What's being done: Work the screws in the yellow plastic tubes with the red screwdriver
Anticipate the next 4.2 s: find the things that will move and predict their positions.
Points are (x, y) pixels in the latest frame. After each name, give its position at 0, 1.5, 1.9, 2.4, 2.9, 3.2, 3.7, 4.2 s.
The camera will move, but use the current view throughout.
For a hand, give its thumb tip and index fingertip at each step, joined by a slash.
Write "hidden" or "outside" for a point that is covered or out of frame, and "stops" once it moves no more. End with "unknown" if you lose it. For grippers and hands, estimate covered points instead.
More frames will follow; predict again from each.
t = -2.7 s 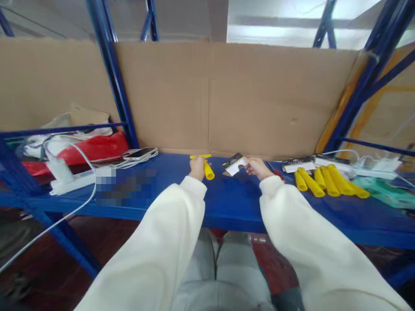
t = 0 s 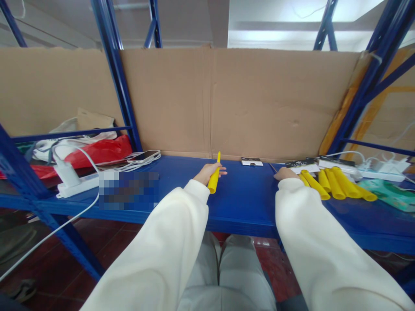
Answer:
left hand: (222, 165)/(224, 163) (221, 169)/(221, 167) (221, 169)/(221, 168) (221, 171)/(221, 169) stops

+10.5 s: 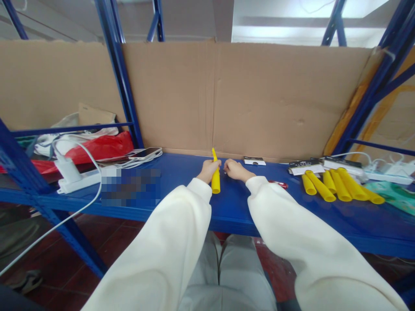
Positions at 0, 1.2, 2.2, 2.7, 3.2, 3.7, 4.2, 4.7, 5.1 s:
red-handled screwdriver: (278, 184) (278, 184) (278, 184) (278, 184) (278, 184) (278, 184) (252, 176) (257, 174) (254, 163)
left hand: (220, 165)/(219, 163) (222, 166)/(221, 164) (219, 165)/(222, 163) (219, 164)/(220, 162) (221, 164)/(220, 161) (217, 169)/(212, 158) (218, 170)/(213, 157) (218, 169)/(214, 157) (221, 169)/(217, 158)
right hand: (226, 168)/(223, 169) (260, 163)/(257, 163) (232, 170)/(223, 166) (234, 167)/(230, 165) unknown

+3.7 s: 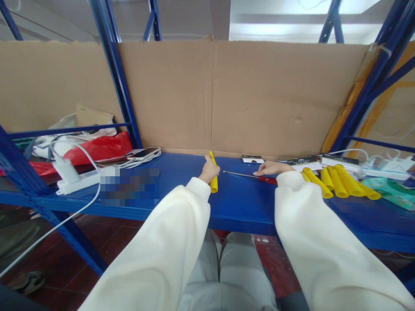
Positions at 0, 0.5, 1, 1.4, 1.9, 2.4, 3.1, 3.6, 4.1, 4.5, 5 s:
red-handled screwdriver: (258, 178) (251, 174) (256, 172) (253, 162) (253, 163) (253, 163) stops
left hand: (216, 168)/(211, 157) (217, 169)/(212, 156) (217, 168)/(212, 156) (220, 168)/(216, 157) (221, 168)/(216, 157) (222, 168)/(217, 157) (221, 169)/(220, 158) stops
right hand: (253, 174)/(259, 175) (250, 178)/(256, 177) (259, 176)/(262, 173) (257, 165)/(255, 163) (256, 166)/(255, 164) (257, 166)/(255, 163) (260, 164)/(259, 162) (261, 165)/(260, 164) (261, 167)/(260, 166) stops

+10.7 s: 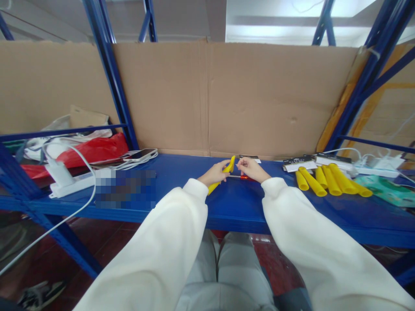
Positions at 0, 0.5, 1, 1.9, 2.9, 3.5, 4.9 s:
yellow plastic scraper with tube handle: (222, 176) (219, 176) (220, 176) (233, 172) (210, 154) (222, 163) (225, 169)
left hand: (229, 174)/(233, 160) (226, 173)/(228, 158) (230, 172)/(229, 158) (243, 162)/(243, 154) (214, 158)/(215, 144) (223, 169)/(232, 156) (221, 173)/(232, 163)
right hand: (236, 165)/(238, 166) (261, 170)/(261, 172) (262, 166)/(259, 166) (249, 157)/(252, 159) (248, 168)/(251, 174) (246, 167)/(251, 173) (248, 170)/(243, 172)

